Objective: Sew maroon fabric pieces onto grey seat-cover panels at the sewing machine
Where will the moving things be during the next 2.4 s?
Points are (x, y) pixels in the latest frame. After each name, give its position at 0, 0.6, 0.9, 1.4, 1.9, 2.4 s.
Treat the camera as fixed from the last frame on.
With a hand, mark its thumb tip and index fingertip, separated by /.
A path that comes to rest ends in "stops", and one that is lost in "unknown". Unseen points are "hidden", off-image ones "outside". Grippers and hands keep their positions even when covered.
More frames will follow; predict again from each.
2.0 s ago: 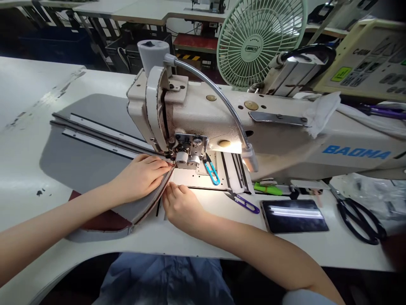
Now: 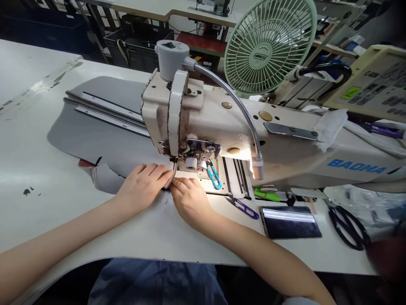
grey seat-cover panel with white strips: (111, 127) (109, 117) (113, 112) (114, 108) (113, 108) (105, 112)
maroon fabric piece with grey backing: (107, 177) (121, 161) (126, 154) (131, 145) (130, 146) (120, 149)
left hand: (158, 180)/(171, 173) (162, 173)/(171, 173) (163, 169)/(172, 168) (165, 167)/(172, 168) (164, 167)/(171, 168) (158, 166)/(160, 165)
right hand: (175, 190)/(170, 188) (177, 179)/(176, 181) (179, 177)/(175, 174) (179, 178)/(172, 176) stops

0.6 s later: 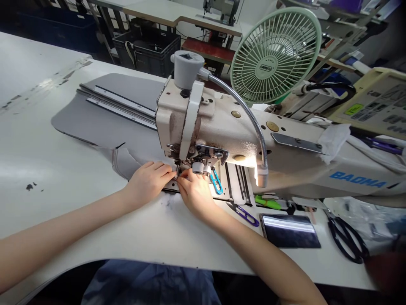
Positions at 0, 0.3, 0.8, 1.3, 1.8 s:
grey seat-cover panel with white strips: (117, 117) (122, 112) (123, 109) (121, 108) (114, 113)
maroon fabric piece with grey backing: (126, 161) (131, 154) (136, 146) (135, 147) (126, 149)
left hand: (165, 175)/(174, 175) (167, 171)/(175, 170) (169, 170)/(175, 170) (168, 169)/(174, 170) (162, 168)/(163, 167)

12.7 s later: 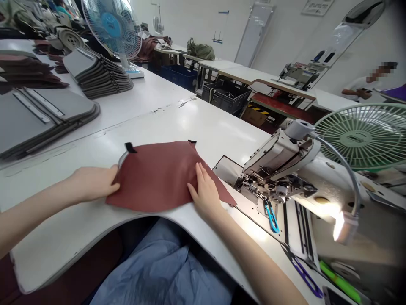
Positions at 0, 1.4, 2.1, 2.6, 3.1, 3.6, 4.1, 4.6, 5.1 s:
maroon fabric piece with black tabs: (162, 176) (148, 219) (157, 213) (154, 222) (186, 237) (196, 234) (195, 236) (195, 236) (195, 241)
grey seat-cover panel with white strips: (38, 112) (38, 112) (23, 102) (169, 155) (196, 172) (206, 171) stops
left hand: (116, 188)/(106, 190) (188, 158)/(176, 159) (85, 110)/(67, 113) (188, 143)/(202, 136) (215, 199)/(230, 194) (218, 198)/(236, 194) (218, 198)/(233, 195) (216, 198)/(233, 193) (224, 202)/(237, 197)
right hand: (190, 184)/(194, 165) (207, 193)/(193, 176) (202, 183)/(195, 171) (199, 197)/(196, 184) (216, 222)/(208, 208) (217, 222)/(210, 208) (216, 222)/(209, 209) (216, 223)/(210, 209) (222, 226)/(215, 212)

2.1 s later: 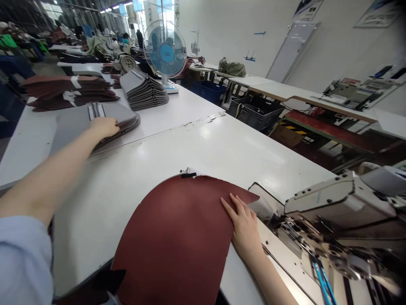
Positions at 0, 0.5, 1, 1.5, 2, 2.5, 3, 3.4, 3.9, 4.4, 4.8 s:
maroon fabric piece with black tabs: (178, 241) (175, 256) (210, 290) (222, 289) (221, 291) (221, 292) (220, 298) (220, 296) (220, 295) (225, 293) (229, 287)
grey seat-cover panel with white strips: (91, 121) (230, 216) (231, 210) (244, 211) (243, 211) (244, 210) (243, 213) (246, 213) (249, 215) (261, 216) (269, 218)
left hand: (131, 126)/(116, 127) (229, 179)/(241, 169) (246, 242)/(264, 239) (250, 242)/(272, 241) (249, 242)/(268, 242) (247, 241)/(268, 238) (258, 250)/(273, 246) (260, 251)/(273, 248) (262, 254)/(258, 253) (272, 245)/(267, 246) (271, 240)/(267, 244)
right hand: (229, 216)/(222, 199) (226, 235)/(223, 216) (246, 276)/(237, 252) (248, 277)/(238, 254) (247, 277)/(238, 254) (247, 277)/(238, 254) (254, 284)/(244, 259) (256, 285)/(245, 260) (254, 299)/(245, 265) (265, 277)/(257, 256) (269, 270)/(261, 250)

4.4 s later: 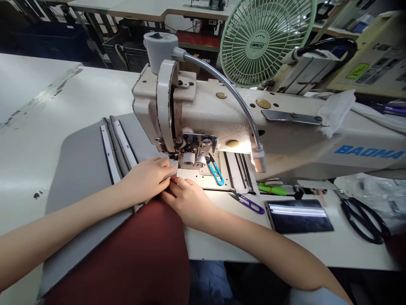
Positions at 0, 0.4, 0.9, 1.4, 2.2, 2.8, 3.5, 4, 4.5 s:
maroon fabric piece with black tabs: (130, 256) (132, 248) (124, 252) (115, 253) (105, 240) (109, 223) (121, 229) stops
grey seat-cover panel with white strips: (101, 174) (105, 169) (102, 159) (103, 155) (95, 151) (102, 154) (107, 158) stops
left hand: (167, 175)/(170, 177) (164, 173)/(169, 176) (171, 165)/(171, 169) (134, 186)/(146, 185) (163, 180)/(169, 173) (168, 171)/(170, 167) (159, 185)/(165, 177) (159, 185)/(173, 175) (159, 184)/(169, 171)
right hand: (172, 202)/(164, 192) (175, 194)/(166, 185) (174, 182)/(167, 174) (172, 196)/(164, 182) (164, 201)/(163, 186) (157, 206)/(154, 188) (153, 247)/(139, 229) stops

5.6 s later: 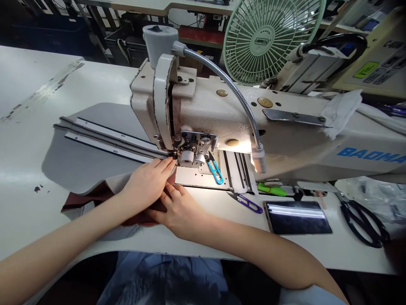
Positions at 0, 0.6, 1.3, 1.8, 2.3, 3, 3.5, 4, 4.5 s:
maroon fabric piece with black tabs: (121, 208) (128, 208) (129, 200) (120, 195) (122, 193) (112, 175) (124, 160) (128, 147) (131, 140)
grey seat-cover panel with white strips: (103, 150) (103, 149) (104, 146) (105, 144) (107, 139) (102, 129) (108, 121) (110, 114) (109, 108)
left hand: (163, 175)/(172, 165) (162, 173)/(169, 165) (165, 164)/(171, 165) (169, 170)/(165, 176) (146, 179)/(158, 172) (154, 186)/(167, 180) (160, 174)/(168, 177) (164, 165)/(169, 172) (164, 156)/(168, 163)
right hand: (161, 214)/(147, 209) (160, 215)/(146, 209) (161, 204)/(147, 198) (162, 198)/(154, 196) (153, 204)/(150, 192) (152, 221)/(152, 196) (158, 209)/(154, 190) (156, 199)/(159, 178) (157, 187)/(161, 168)

